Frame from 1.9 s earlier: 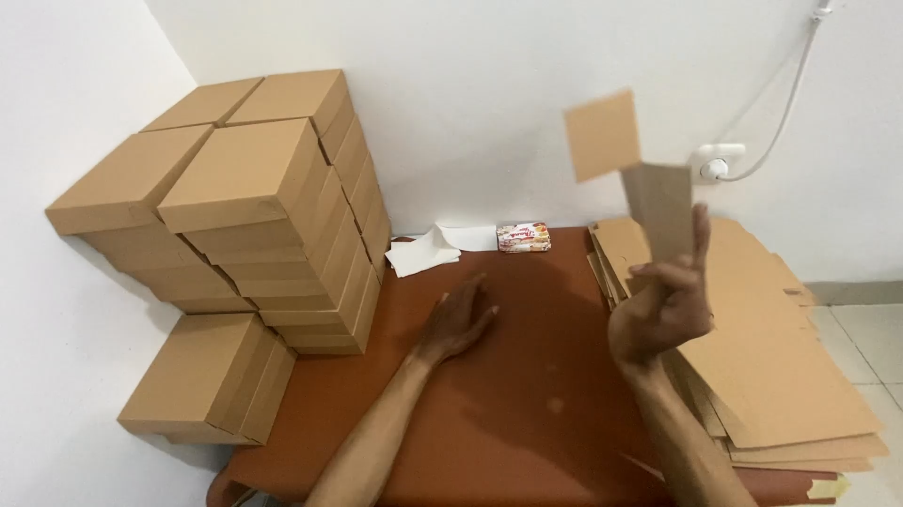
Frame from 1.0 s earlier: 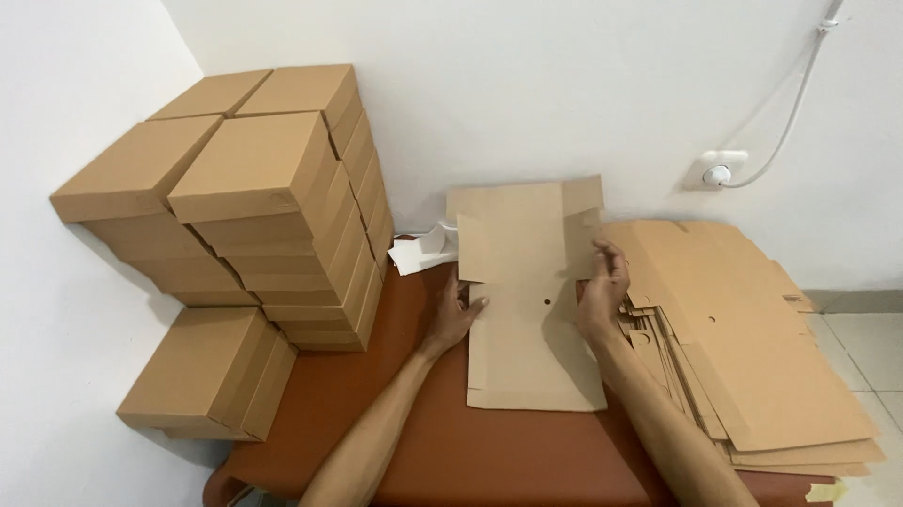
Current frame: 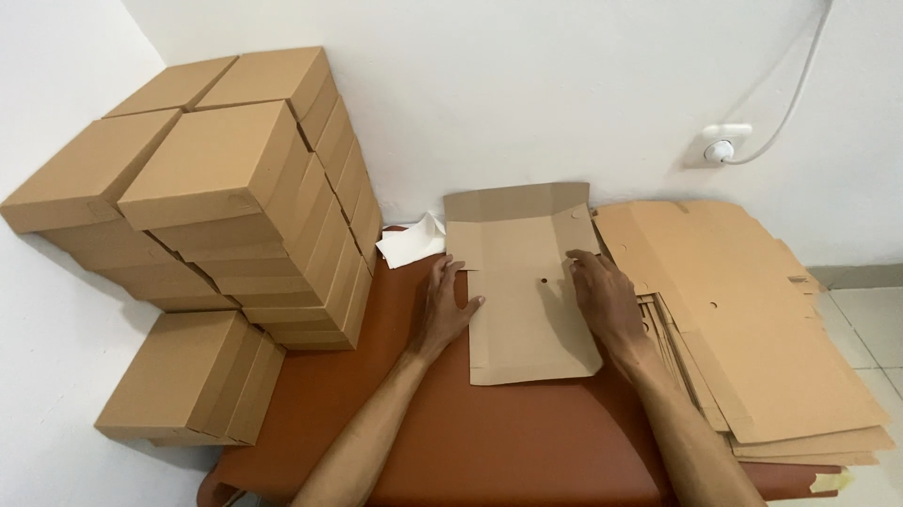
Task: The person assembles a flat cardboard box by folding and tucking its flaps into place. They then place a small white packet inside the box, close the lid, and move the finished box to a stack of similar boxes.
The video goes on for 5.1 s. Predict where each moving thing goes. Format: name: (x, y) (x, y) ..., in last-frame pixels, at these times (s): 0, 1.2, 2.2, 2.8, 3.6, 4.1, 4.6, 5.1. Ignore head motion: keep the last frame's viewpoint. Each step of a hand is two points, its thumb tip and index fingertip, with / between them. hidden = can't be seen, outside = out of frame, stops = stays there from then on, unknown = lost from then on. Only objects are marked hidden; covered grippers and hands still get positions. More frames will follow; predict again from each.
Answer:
left hand: (482, 300)/(464, 264) (493, 320)/(496, 305) (485, 368)/(489, 315) (483, 356)/(486, 307) (474, 336)/(469, 327) (498, 368)/(486, 339) (521, 357)/(489, 338) (489, 368)/(489, 338)
right hand: (578, 269)/(569, 257) (565, 331)/(561, 320) (557, 342)/(550, 321) (551, 355)/(543, 320) (563, 322)/(561, 317) (558, 380)/(547, 327) (535, 355)/(542, 326) (563, 369)/(545, 327)

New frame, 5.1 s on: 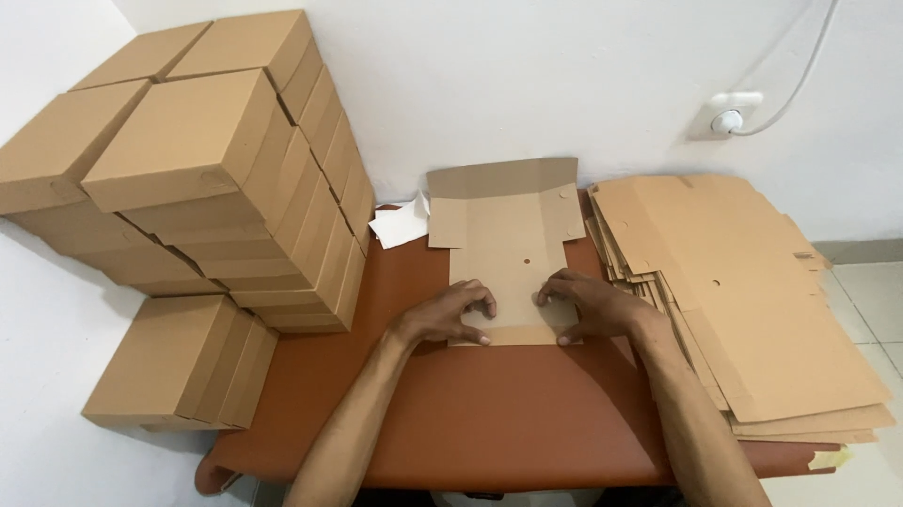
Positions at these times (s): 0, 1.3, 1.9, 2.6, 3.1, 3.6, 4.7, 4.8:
left hand: (488, 349)/(487, 319) (446, 356)/(489, 337) (449, 358)/(485, 335) (478, 364)/(481, 329) (490, 320)/(463, 269) (493, 316)/(466, 261) (493, 284)/(483, 258) (494, 291)/(486, 259)
right hand: (562, 350)/(545, 308) (557, 357)/(546, 314) (557, 358)/(547, 314) (552, 361)/(544, 312) (547, 289)/(550, 249) (546, 284)/(536, 259) (548, 275)/(542, 261) (541, 276)/(537, 260)

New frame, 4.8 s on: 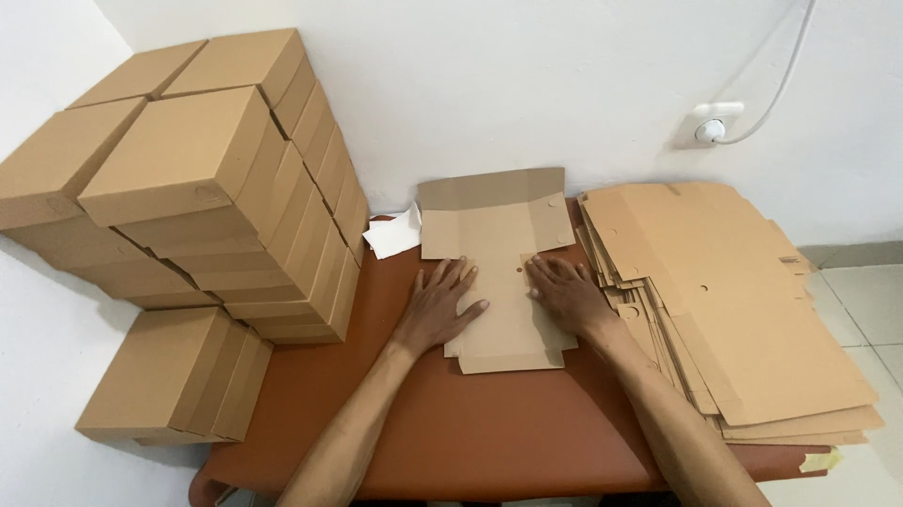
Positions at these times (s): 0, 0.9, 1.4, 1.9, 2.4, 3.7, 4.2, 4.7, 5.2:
flat brown cardboard box blank: (498, 266) (500, 274) (502, 266) (496, 284) (501, 303) (500, 308) (498, 298) (496, 288) (498, 304)
left hand: (485, 301)/(477, 270) (443, 285)/(454, 280) (456, 281)/(456, 280) (454, 273)/(442, 243) (466, 298)/(440, 233) (478, 337)/(456, 262) (475, 320)/(435, 235) (438, 319)/(474, 279) (470, 317)/(479, 310)
right hand: (532, 286)/(528, 271) (560, 289)/(545, 279) (539, 270)/(551, 267) (532, 279)/(546, 274) (533, 280)/(548, 236) (492, 320)/(511, 270) (510, 294)/(531, 241) (553, 296)/(535, 277) (544, 300)/(533, 300)

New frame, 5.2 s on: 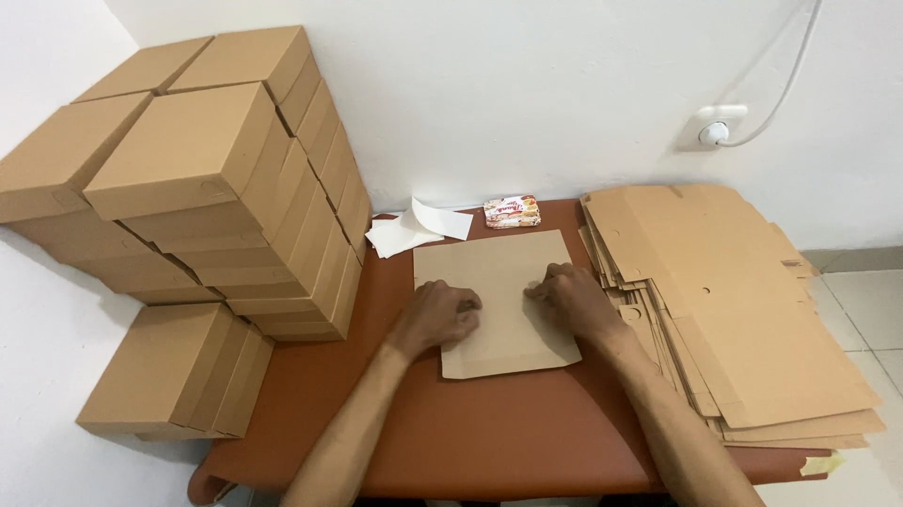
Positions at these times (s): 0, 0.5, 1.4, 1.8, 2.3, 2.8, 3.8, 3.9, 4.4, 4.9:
flat brown cardboard box blank: (499, 303) (496, 303) (513, 402) (514, 402) (510, 318) (508, 305) (491, 299) stops
left hand: (471, 315)/(481, 308) (514, 321)/(507, 288) (500, 402)/(531, 407) (504, 405)/(540, 413) (475, 279)/(445, 232) (465, 281)/(432, 235) (440, 284)/(435, 238) (444, 289)/(436, 239) (500, 327)/(501, 301) (456, 292)/(462, 288)
right hand: (546, 299)/(534, 299) (503, 294)/(504, 271) (493, 324)/(477, 322) (475, 343)/(474, 331) (537, 252)/(546, 253) (558, 242)/(568, 239) (548, 281)/(544, 251) (553, 281)/(550, 243) (544, 271)/(554, 244) (521, 303)/(510, 296)

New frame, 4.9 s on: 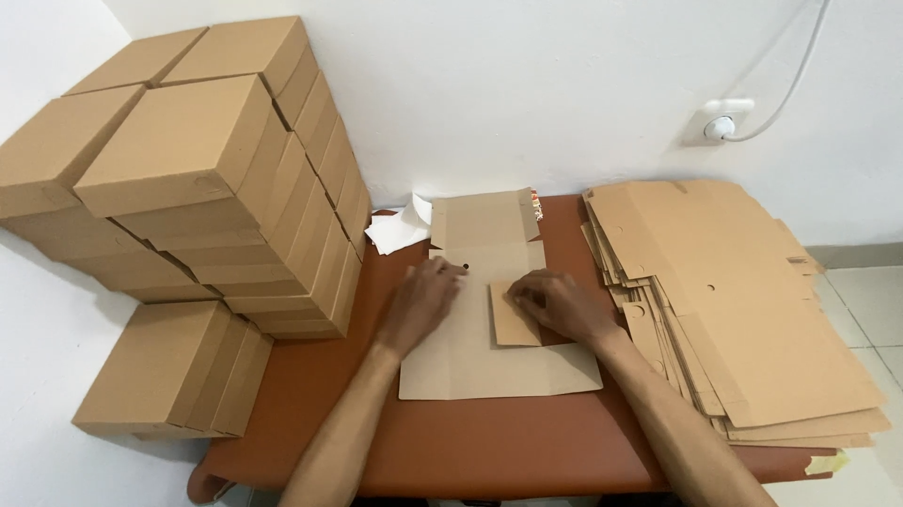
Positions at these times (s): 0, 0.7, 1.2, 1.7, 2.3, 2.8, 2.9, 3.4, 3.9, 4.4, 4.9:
left hand: (457, 289)/(462, 285) (436, 266)/(446, 259) (445, 293)/(447, 280) (446, 344)/(449, 333) (476, 330)/(483, 282) (456, 345)/(430, 336) (471, 371)/(451, 347) (478, 352)/(474, 336) (505, 326)/(509, 289) (513, 328)/(510, 290) (508, 320)/(509, 300)
right hand: (522, 300)/(512, 293) (531, 344)/(516, 304) (498, 323)/(482, 310) (512, 345)/(496, 304) (513, 347)/(502, 308) (540, 303)/(554, 299) (538, 304)/(555, 307) (542, 293)/(545, 299) (518, 330)/(534, 295) (516, 345)/(533, 294) (527, 338)/(536, 300)

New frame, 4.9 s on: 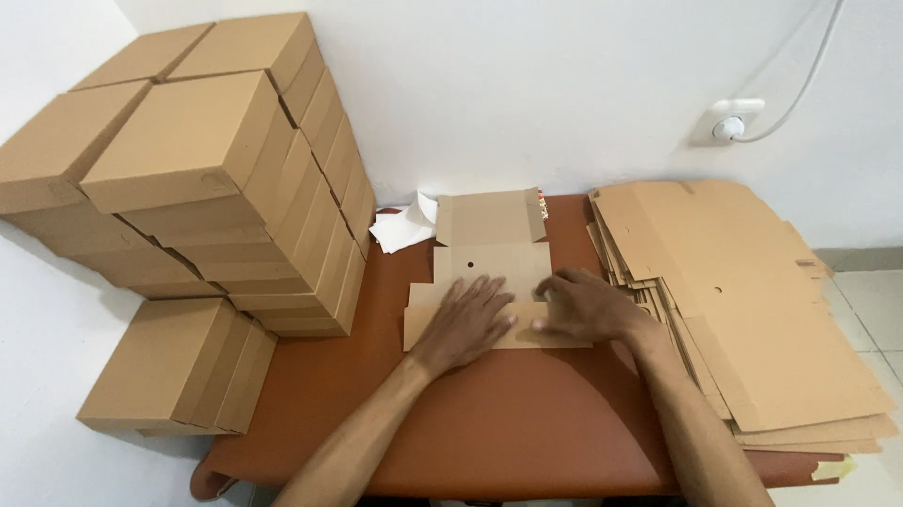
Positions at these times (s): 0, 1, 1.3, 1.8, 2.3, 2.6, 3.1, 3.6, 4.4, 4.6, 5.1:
flat brown cardboard box blank: (494, 279) (493, 290) (493, 289) (492, 290) (493, 289) (494, 289) (494, 289) (496, 298) (515, 270) (560, 228) (573, 255)
left hand: (514, 319)/(515, 298) (482, 368)/(490, 366) (423, 322)/(420, 339) (413, 310)/(388, 297) (444, 312)/(434, 321) (458, 380)/(460, 349) (483, 389)/(473, 342) (482, 390)/(472, 343) (505, 355)/(484, 328) (514, 357)/(507, 302) (499, 325)/(493, 323)
right hand: (533, 336)/(542, 298) (570, 360)/(552, 307) (538, 370)/(549, 312) (540, 376)/(547, 316) (538, 376)/(546, 315) (538, 375)/(546, 316) (542, 354)/(544, 312) (535, 267)/(543, 243) (564, 250)/(562, 233) (615, 235)/(619, 217) (592, 247)/(601, 239)

